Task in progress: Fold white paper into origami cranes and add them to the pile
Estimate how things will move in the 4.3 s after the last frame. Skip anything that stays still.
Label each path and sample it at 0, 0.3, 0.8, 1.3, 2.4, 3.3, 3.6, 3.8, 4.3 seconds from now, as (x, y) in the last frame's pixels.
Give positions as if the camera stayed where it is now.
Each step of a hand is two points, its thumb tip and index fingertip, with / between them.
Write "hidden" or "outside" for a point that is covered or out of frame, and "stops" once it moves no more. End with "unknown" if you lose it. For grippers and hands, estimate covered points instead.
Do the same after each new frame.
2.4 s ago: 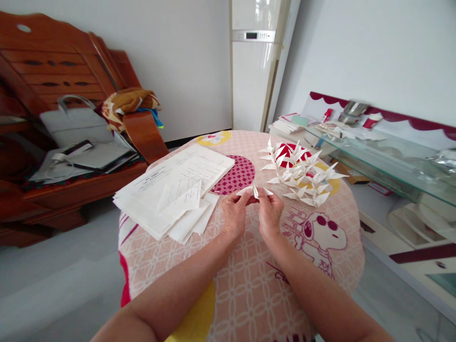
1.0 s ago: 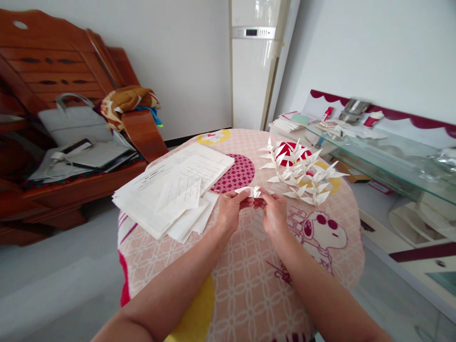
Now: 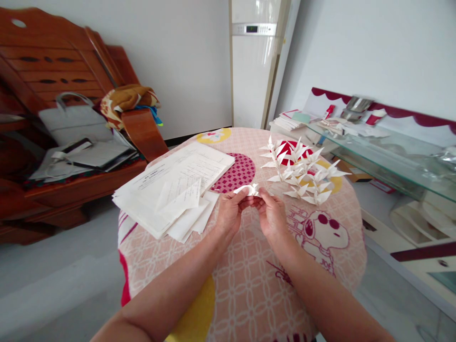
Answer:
left hand: (250, 189)/(250, 192) (251, 189)/(250, 193) (251, 192)/(250, 194) (251, 189)/(250, 192) (247, 196)/(256, 187) (249, 195)/(257, 197) (249, 196)/(257, 197) (252, 198)/(259, 195) (255, 197)/(259, 189)
right hand: (260, 188)/(258, 196) (261, 188)/(258, 195) (257, 193)/(256, 198) (260, 189)/(259, 196) (259, 191)/(257, 195) (254, 195)/(251, 197) (256, 195)/(249, 200) (257, 196)/(250, 202) (261, 196)/(255, 197)

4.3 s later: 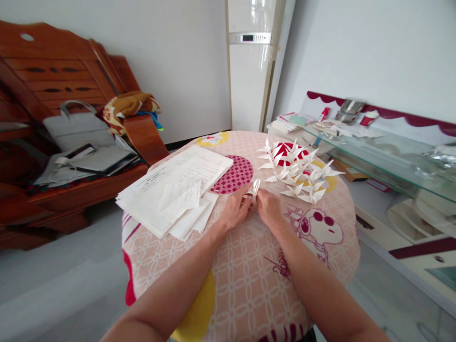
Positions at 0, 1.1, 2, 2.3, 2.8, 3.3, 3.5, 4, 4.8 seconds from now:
left hand: (252, 196)/(256, 189) (247, 192)/(246, 191) (245, 193)/(244, 196) (246, 195)/(249, 197) (246, 188)/(246, 199) (248, 193)/(243, 198) (248, 193)/(244, 198) (247, 189)/(246, 195) (250, 198)/(244, 192)
right hand: (258, 195)/(252, 196) (252, 195)/(246, 190) (248, 197)/(244, 195) (252, 195)/(248, 197) (252, 194)/(247, 197) (252, 195)/(247, 198) (252, 195)/(247, 199) (253, 192)/(249, 195) (259, 188)/(258, 193)

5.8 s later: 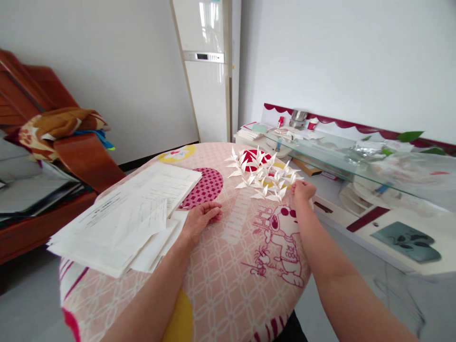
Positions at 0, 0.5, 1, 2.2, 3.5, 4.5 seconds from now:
white origami crane: (289, 182) (289, 182) (278, 196) stops
square sheet of white paper: (141, 221) (141, 221) (141, 221) (143, 222) (220, 221) (220, 222)
left hand: (221, 208)/(221, 207) (222, 210)/(221, 208) (220, 213)/(222, 216) (143, 219)/(151, 216) (211, 227)/(210, 216) (210, 228)/(211, 222)
right hand: (295, 180)/(291, 180) (295, 186)/(294, 186) (286, 202)/(286, 203) (284, 202)/(283, 203) (238, 216)/(232, 213) (236, 216)/(232, 216)

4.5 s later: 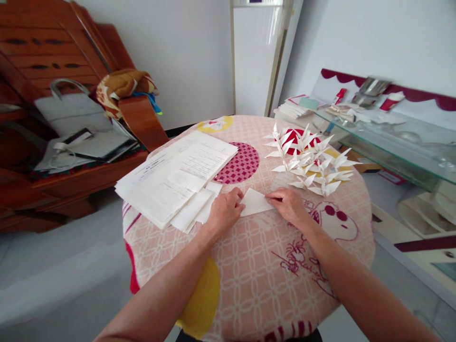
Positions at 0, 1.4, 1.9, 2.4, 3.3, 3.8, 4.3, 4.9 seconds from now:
square sheet of white paper: (254, 202) (266, 202) (260, 201) (253, 207) (257, 205) (261, 219) (254, 214) (253, 205)
left hand: (240, 205)/(242, 199) (248, 211)/(264, 206) (249, 215)/(265, 211) (219, 222)/(232, 223) (239, 216)/(244, 188) (241, 216)/(259, 210) (238, 215)/(250, 212) (238, 204)/(234, 212)
right hand: (269, 199)/(263, 198) (286, 203)/(281, 205) (276, 204)/(269, 205) (275, 205)/(269, 206) (269, 205)/(264, 190) (273, 207)/(274, 207) (274, 212)/(263, 213) (271, 208)/(263, 200)

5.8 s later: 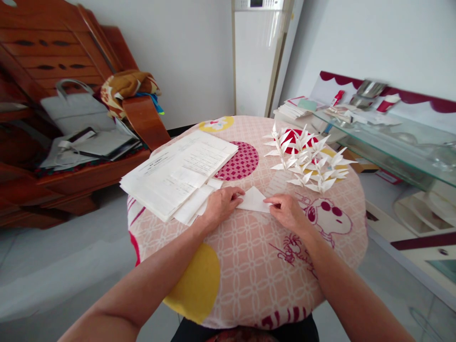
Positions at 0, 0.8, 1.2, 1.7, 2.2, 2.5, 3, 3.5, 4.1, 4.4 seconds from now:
left hand: (240, 199)/(243, 195) (239, 199)/(242, 194) (243, 200)/(256, 200) (251, 203)/(255, 200) (251, 205)/(255, 198) (251, 205)/(255, 198) (240, 205)/(245, 197) (228, 203)/(236, 192) (239, 201)/(241, 201) (248, 214)/(255, 206)
right hand: (273, 207)/(261, 203) (272, 207)/(262, 203) (273, 207)/(264, 205) (265, 200)/(258, 201) (261, 209)/(257, 209) (286, 213)/(284, 216) (266, 210)/(263, 211) (267, 203)/(266, 204) (267, 201)/(265, 192) (272, 200)/(271, 198)

